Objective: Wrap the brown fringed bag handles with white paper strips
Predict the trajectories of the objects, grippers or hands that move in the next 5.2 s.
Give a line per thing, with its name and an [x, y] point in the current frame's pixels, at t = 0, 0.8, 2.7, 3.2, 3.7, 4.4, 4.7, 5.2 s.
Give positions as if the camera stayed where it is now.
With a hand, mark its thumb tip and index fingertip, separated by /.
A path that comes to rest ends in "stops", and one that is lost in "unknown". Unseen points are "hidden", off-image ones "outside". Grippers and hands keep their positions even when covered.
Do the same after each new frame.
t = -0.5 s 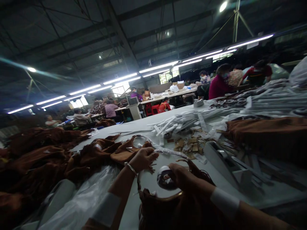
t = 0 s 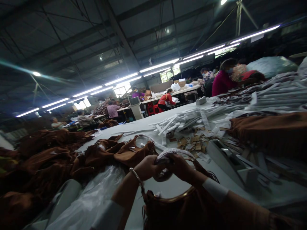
brown fringed bag: [175, 210] [186, 207] hidden [187, 210] [185, 210] [185, 200] [186, 200] [187, 203]
coiled wrapped strap: [163, 168] [172, 166] hidden [176, 160] [172, 162] [171, 161] [171, 166] [173, 169]
small brown strip: hidden hidden hidden [186, 172] [174, 157] [170, 157] [170, 158] [173, 163]
left hand: [168, 168]/[163, 167] [172, 155]/[173, 167] unknown
right hand: [166, 163]/[165, 161] [170, 159]/[168, 157] [264, 145]/[261, 146] [190, 175]/[193, 182] [173, 159]/[172, 163] [172, 159]/[171, 160] [170, 160]/[171, 157] [173, 163]/[175, 166]

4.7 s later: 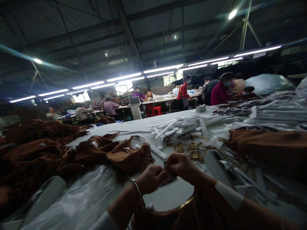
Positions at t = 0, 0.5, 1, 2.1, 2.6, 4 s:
brown fringed bag: [180, 217] [182, 220] [179, 229] [205, 216] [203, 218] [174, 229]
coiled wrapped strap: [168, 176] [170, 179] [166, 186] [170, 170] stops
small brown strip: [166, 166] [169, 172] hidden [168, 167] [167, 167] [168, 171]
left hand: [171, 172]/[163, 181] [173, 181]/[169, 187] [171, 177]/[169, 182] [173, 172]/[171, 175] [172, 171]/[170, 174] [169, 173]/[166, 179]
right hand: [166, 168]/[167, 165] [169, 171]/[171, 175] [172, 182]/[167, 178] [241, 178]/[242, 182] [257, 208]/[264, 219] [167, 175]/[170, 180]

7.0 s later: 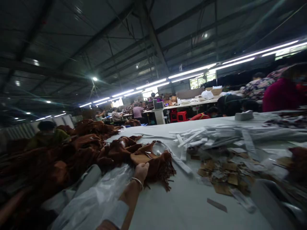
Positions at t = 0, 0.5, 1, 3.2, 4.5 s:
brown fringed bag: [151, 162] [155, 166] [162, 172] hidden outside

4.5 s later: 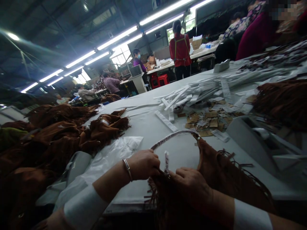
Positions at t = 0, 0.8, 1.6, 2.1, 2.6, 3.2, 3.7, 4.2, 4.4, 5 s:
brown fringed bag: [206, 188] [212, 184] [205, 181] [195, 183] [198, 190] [204, 178] [209, 174] [204, 177] [196, 183] [194, 192]
cardboard hang tag with string: hidden hidden hidden hidden hidden hidden [216, 127] [218, 152] [217, 146] [204, 181]
left hand: [158, 175]/[157, 174] [170, 182]/[169, 171] [156, 151]/[155, 147] [158, 161]/[162, 155] [163, 166]/[159, 168] [160, 156]/[163, 161] [160, 155]/[163, 161] [173, 156]/[173, 151] [192, 166]/[191, 155] [186, 166]/[187, 171]
right hand: [175, 180]/[168, 175] [174, 185]/[169, 182] [177, 178]/[176, 180] [216, 159]/[215, 149] [239, 178]/[239, 178] [214, 133]/[212, 135] [214, 116]/[212, 117] [213, 118]/[210, 122] [210, 131]/[205, 134] [213, 146]/[196, 147]

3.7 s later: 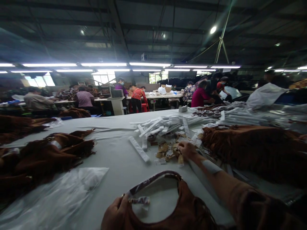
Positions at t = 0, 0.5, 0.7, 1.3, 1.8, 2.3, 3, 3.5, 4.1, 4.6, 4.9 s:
brown fringed bag: [177, 216] [172, 220] outside outside outside outside outside outside outside outside outside
cardboard hang tag with string: [181, 159] [183, 185] [182, 179] [172, 223] outside hidden hidden hidden hidden hidden hidden
left hand: [128, 195]/[130, 203] [144, 193]/[144, 186] [161, 203]/[161, 189] [156, 203]/[156, 211] [159, 201]/[163, 196] [153, 208]/[154, 212] [115, 194]/[114, 199] [121, 200]/[123, 205] [109, 192]/[111, 194] unknown
right hand: [179, 148]/[178, 149] [178, 151]/[176, 154] [176, 163]/[172, 166] [178, 178]/[166, 180] outside/[148, 216] [148, 199]/[142, 204] [130, 192]/[129, 197] unknown

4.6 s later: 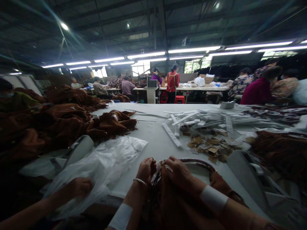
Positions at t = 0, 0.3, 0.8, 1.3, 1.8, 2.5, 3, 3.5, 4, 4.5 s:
brown fringed bag: [182, 204] [179, 201] [176, 197] [174, 194] [174, 194] [173, 188] [173, 187] [187, 196] [211, 202] outside
cardboard hang tag with string: hidden hidden hidden hidden hidden hidden hidden [139, 152] [153, 156] hidden
right hand: [166, 168]/[165, 169] [157, 173]/[156, 173] [161, 165]/[157, 165] [160, 155]/[159, 156] [159, 153]/[159, 157] [161, 151]/[159, 152] [162, 149]/[159, 144] [186, 157]/[186, 160] [204, 152]/[202, 155] [205, 147]/[196, 140]

